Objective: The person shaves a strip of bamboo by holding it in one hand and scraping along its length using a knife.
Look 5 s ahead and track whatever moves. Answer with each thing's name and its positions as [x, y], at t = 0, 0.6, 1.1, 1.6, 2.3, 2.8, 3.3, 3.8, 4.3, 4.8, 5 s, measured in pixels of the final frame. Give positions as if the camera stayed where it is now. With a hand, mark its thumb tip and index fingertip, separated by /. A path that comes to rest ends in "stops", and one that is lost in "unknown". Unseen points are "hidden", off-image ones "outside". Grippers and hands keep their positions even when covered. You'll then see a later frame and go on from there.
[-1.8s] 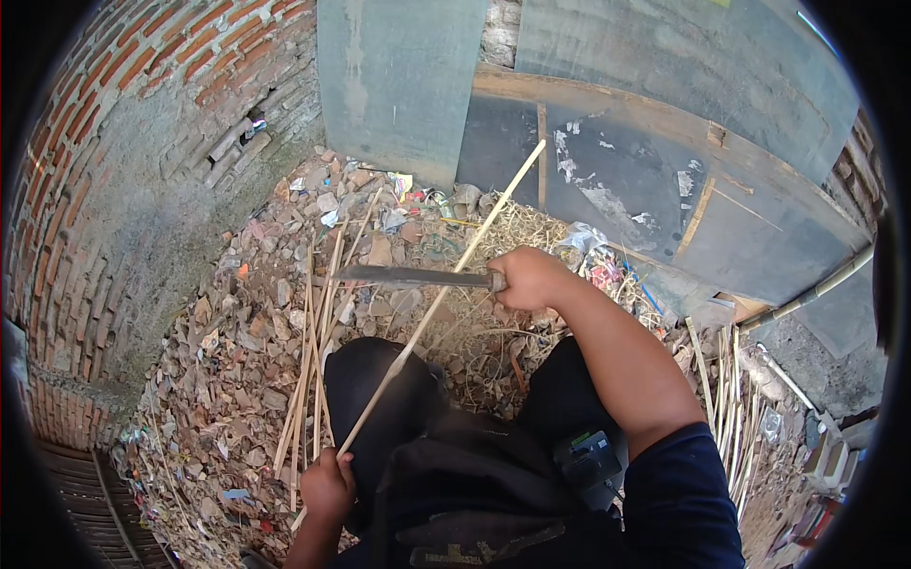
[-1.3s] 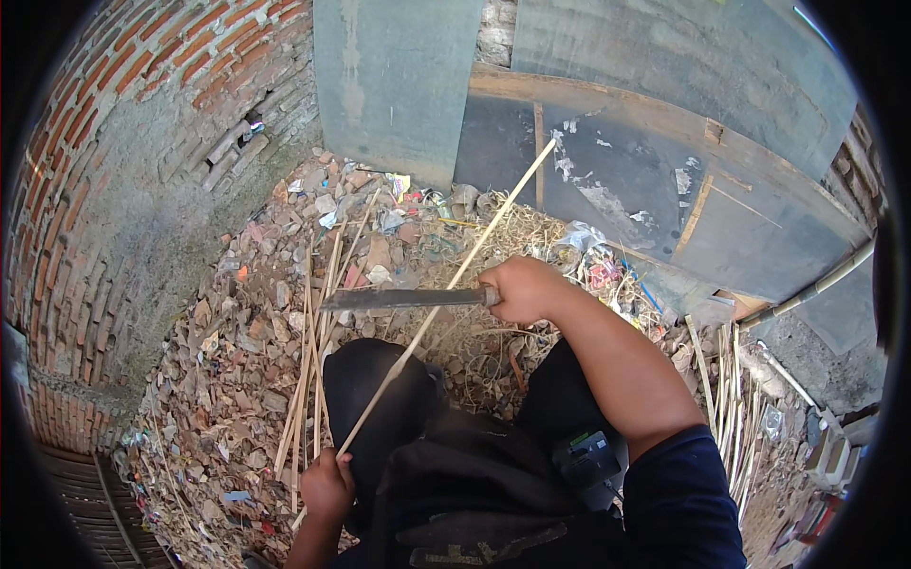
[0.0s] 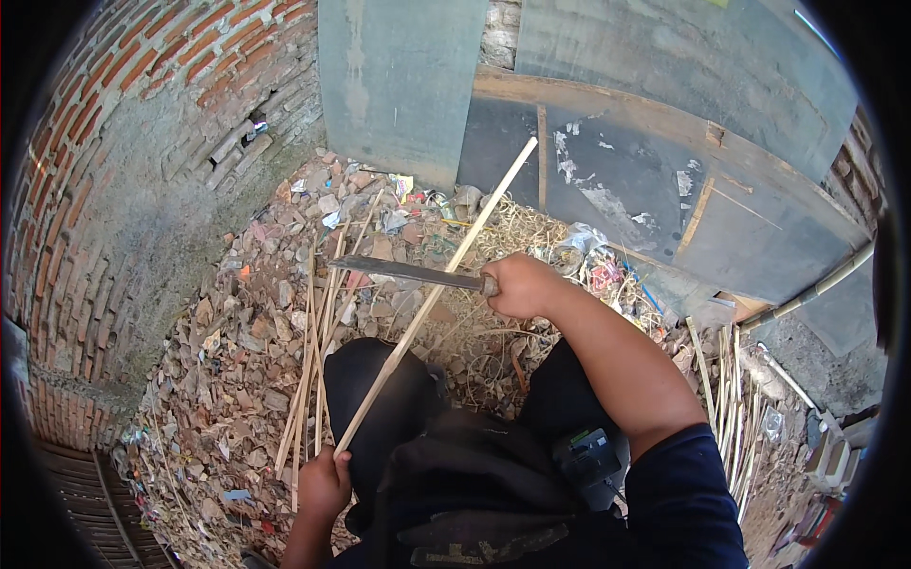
long-bladed knife: [426, 275] [419, 305] [426, 299] [422, 301] [493, 191] [445, 243] [437, 251] [445, 246] [429, 283] [425, 299] [481, 202]
right hand: [498, 301]/[492, 290] [497, 302]/[492, 288] [507, 299]/[501, 286] [507, 298]/[501, 285] [540, 248]/[538, 237] [515, 281]/[506, 265] [506, 288]/[502, 275] [513, 284]/[506, 271] [504, 298]/[499, 284] [505, 301]/[494, 286] [527, 257]/[522, 244]

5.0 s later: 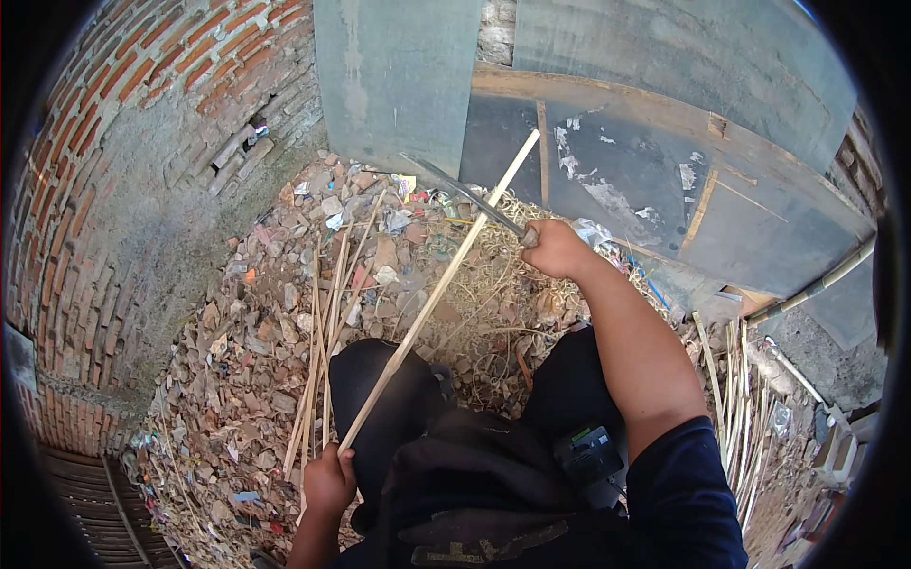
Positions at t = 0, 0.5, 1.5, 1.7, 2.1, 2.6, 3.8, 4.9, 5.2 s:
long-bladed knife: [478, 202] [458, 227] [493, 204] [473, 232] [509, 194] [463, 239] [438, 271] [419, 304] [461, 226]
right hand: [527, 256]/[521, 243] [509, 284]/[510, 273] [539, 264]/[536, 256] [535, 266]/[535, 253] [549, 251]/[552, 243] [519, 278]/[520, 268] [515, 290]/[511, 278] [505, 298]/[498, 284] [519, 269]/[515, 255]

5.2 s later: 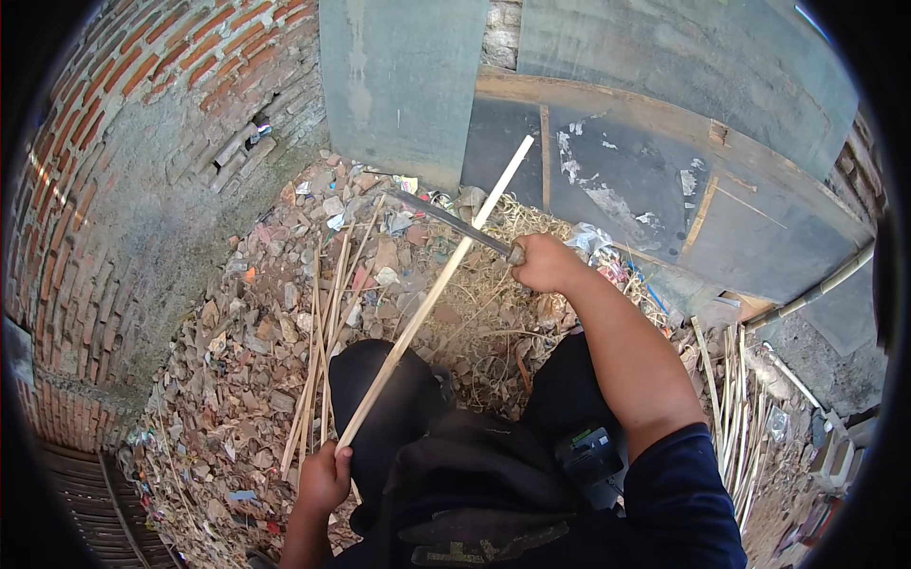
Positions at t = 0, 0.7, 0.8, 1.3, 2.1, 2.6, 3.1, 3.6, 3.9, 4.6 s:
long-bladed knife: [464, 228] [426, 285] [429, 308] [444, 271] [496, 198] [497, 203] [456, 226] [456, 228] [408, 326] [466, 222]
left hand: [347, 449]/[338, 458] [347, 450]/[340, 460] [347, 450]/[339, 459] [343, 458]/[337, 469] [339, 468]/[333, 482] [335, 470]/[335, 484] [347, 446]/[346, 458] [349, 444]/[344, 460] [355, 452]/[347, 466] [357, 446]/[348, 461]
right hand: [521, 271]/[516, 257] [508, 290]/[502, 280] [510, 291]/[503, 281] [523, 279]/[520, 264] [544, 250]/[545, 237] [539, 256]/[542, 242] [504, 278]/[501, 264] [506, 279]/[505, 268] [487, 322]/[481, 308] [509, 274]/[510, 265]

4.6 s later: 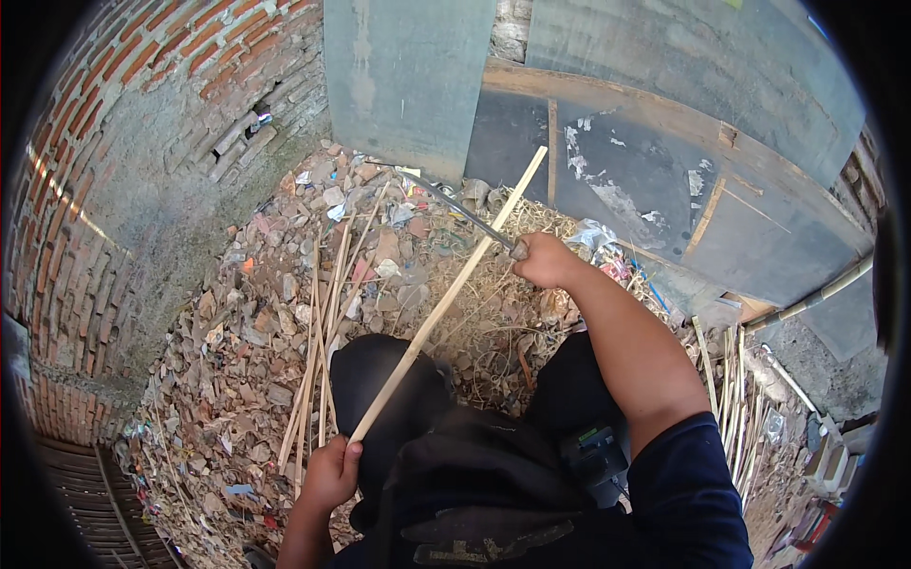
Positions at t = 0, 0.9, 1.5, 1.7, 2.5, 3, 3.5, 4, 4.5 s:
long-bladed knife: [471, 216] [422, 294] [418, 272] [430, 240] [422, 287] [410, 305] [409, 309] [420, 309] [424, 305]
long pale bamboo strip: [436, 314] [422, 294] [424, 290] [423, 287] [423, 292] [421, 300] [424, 299] [434, 302] [438, 304]
right hand: [514, 270]/[515, 260] [492, 306]/[490, 296] [493, 297]/[489, 285] [498, 289]/[492, 279] [502, 289]/[498, 277] [493, 304]/[487, 289] [494, 296]/[490, 286] [503, 295]/[500, 283] [506, 293]/[500, 280]

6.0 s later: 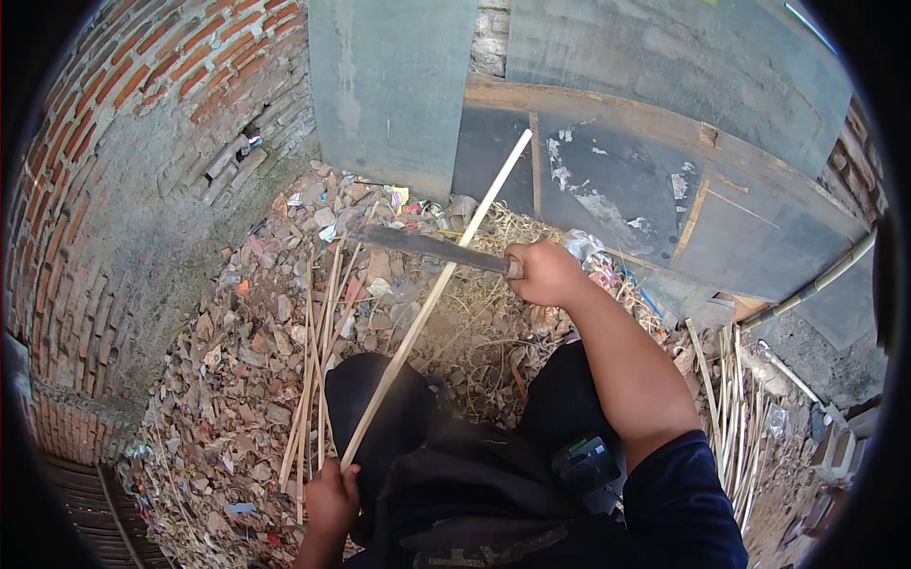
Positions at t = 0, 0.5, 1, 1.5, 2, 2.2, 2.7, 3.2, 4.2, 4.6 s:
long-bladed knife: [447, 250] [429, 296] [417, 332] [412, 325] [424, 287] [433, 274] [423, 289] [416, 302] [435, 290] [451, 254]
long pale bamboo strip: [426, 312] [418, 328] [432, 345] [436, 334] [434, 323] [431, 338] [430, 326] [418, 317] [426, 330] [430, 328]
right hand: [516, 276]/[517, 258] [504, 310]/[500, 299] [494, 322]/[489, 311] [493, 324]/[487, 311] [498, 316]/[493, 306] [502, 306]/[497, 293] [495, 315]/[486, 301] [493, 316]/[488, 303] [512, 304]/[511, 292] [511, 291]/[511, 281]

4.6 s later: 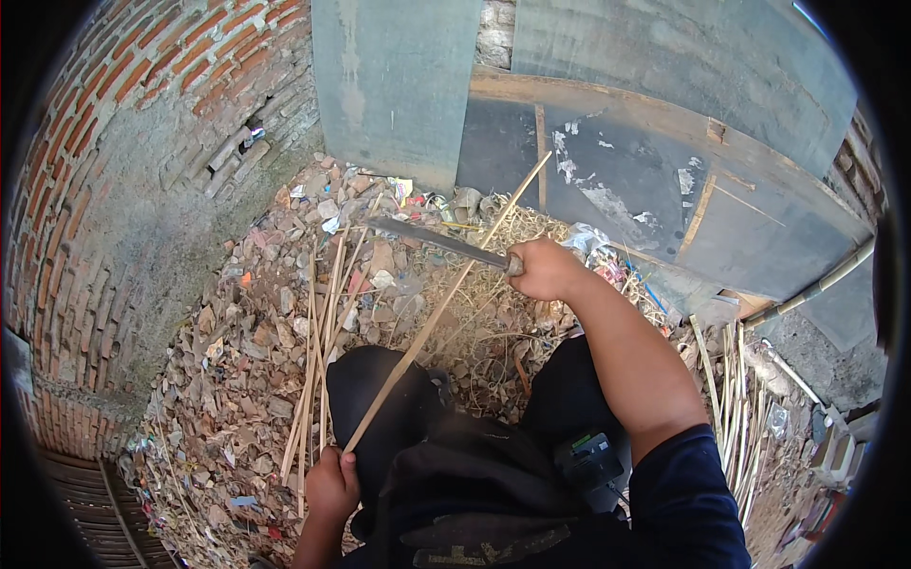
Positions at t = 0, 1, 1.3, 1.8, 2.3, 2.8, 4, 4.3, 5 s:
long-bladed knife: [454, 245] [456, 242] [461, 248] [440, 263] [434, 283] [492, 212] [499, 176] [439, 275] [424, 279]
long pale bamboo strip: [433, 320] [439, 322] [437, 321] [433, 323] [434, 321] [440, 317] [437, 296] [431, 305] [426, 309]
right hand: [515, 283]/[515, 273] [519, 285]/[519, 271] [521, 287]/[517, 273] [515, 290]/[510, 277] [519, 290]/[512, 279] [539, 269]/[537, 257] [537, 242]/[546, 227] [508, 293]/[506, 274] [498, 306]/[490, 292]

